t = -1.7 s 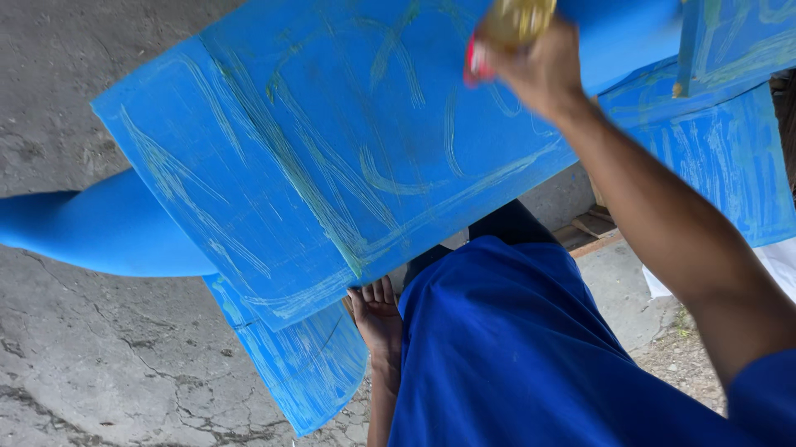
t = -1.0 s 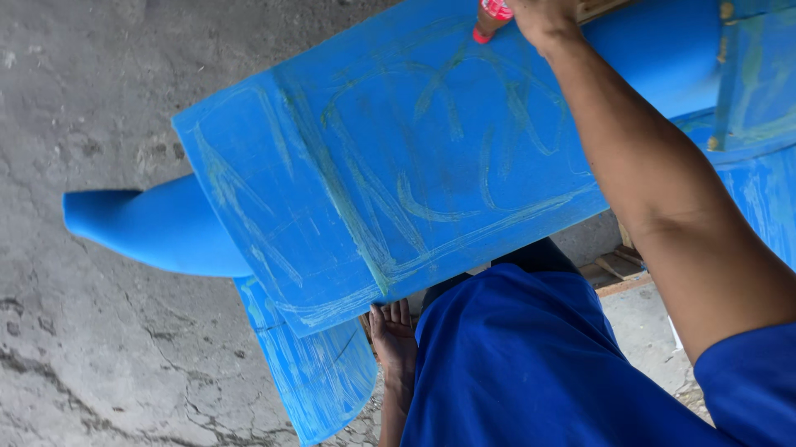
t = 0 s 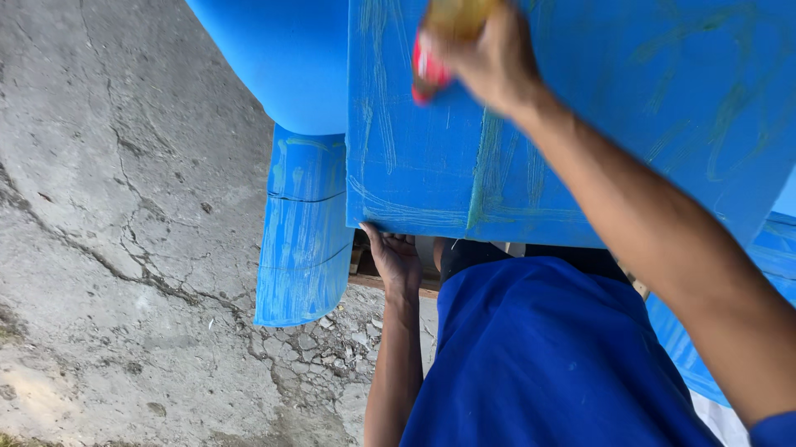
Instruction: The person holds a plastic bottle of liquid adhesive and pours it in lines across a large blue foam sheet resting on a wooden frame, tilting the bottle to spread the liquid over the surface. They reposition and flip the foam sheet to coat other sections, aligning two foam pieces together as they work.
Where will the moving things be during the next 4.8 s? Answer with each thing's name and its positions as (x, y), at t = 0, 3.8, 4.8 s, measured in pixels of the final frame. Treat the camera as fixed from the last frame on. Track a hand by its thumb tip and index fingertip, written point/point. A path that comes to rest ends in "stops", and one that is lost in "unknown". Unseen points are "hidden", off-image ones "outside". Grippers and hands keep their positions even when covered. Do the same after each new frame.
plastic glue bottle with red cap: (448, 37) hidden (666, 269)
large flat blue foam sheet: (560, 106) (524, 102) (525, 107)
left hand: (360, 228)/(380, 207) (443, 241)/(443, 229) (444, 240)/(449, 231)

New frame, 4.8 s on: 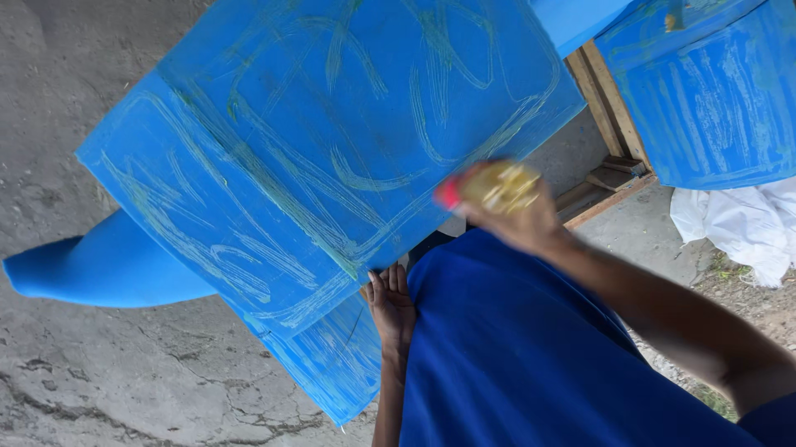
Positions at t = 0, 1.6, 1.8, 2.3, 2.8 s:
plastic glue bottle with red cap: (491, 189) (335, 49) (208, 91) outside outside
left hand: (370, 278)/(374, 264) (362, 282)/(374, 262) (360, 284)/(371, 263) (358, 286)/(358, 273) (357, 282)/(366, 263)
right hand: (473, 206)/(479, 170) (320, 85)/(321, 43) (218, 125)/(197, 61) outside outside

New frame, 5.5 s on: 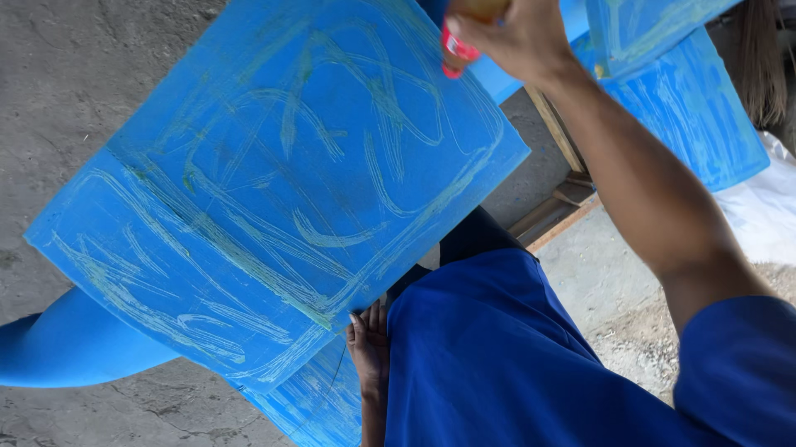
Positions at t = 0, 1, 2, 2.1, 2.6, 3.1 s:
plastic glue bottle with red cap: (468, 27) (388, 257) (242, 114) (229, 127) (285, 38) (332, 81)
large flat blue foam sheet: (286, 186) (302, 187) (305, 188) (302, 188) (292, 179) (295, 185)
left hand: (351, 317)/(358, 301) (352, 309)/(361, 295) (362, 301)/(369, 287) (362, 301)/(368, 287) (362, 303)/(368, 293) (359, 309)/(367, 299)
right hand: (467, 50)/(483, 19) (374, 276)/(374, 239) (220, 133)/(225, 110) (212, 150)/(219, 132) (250, 34)/(262, 5) (315, 129)/(319, 90)

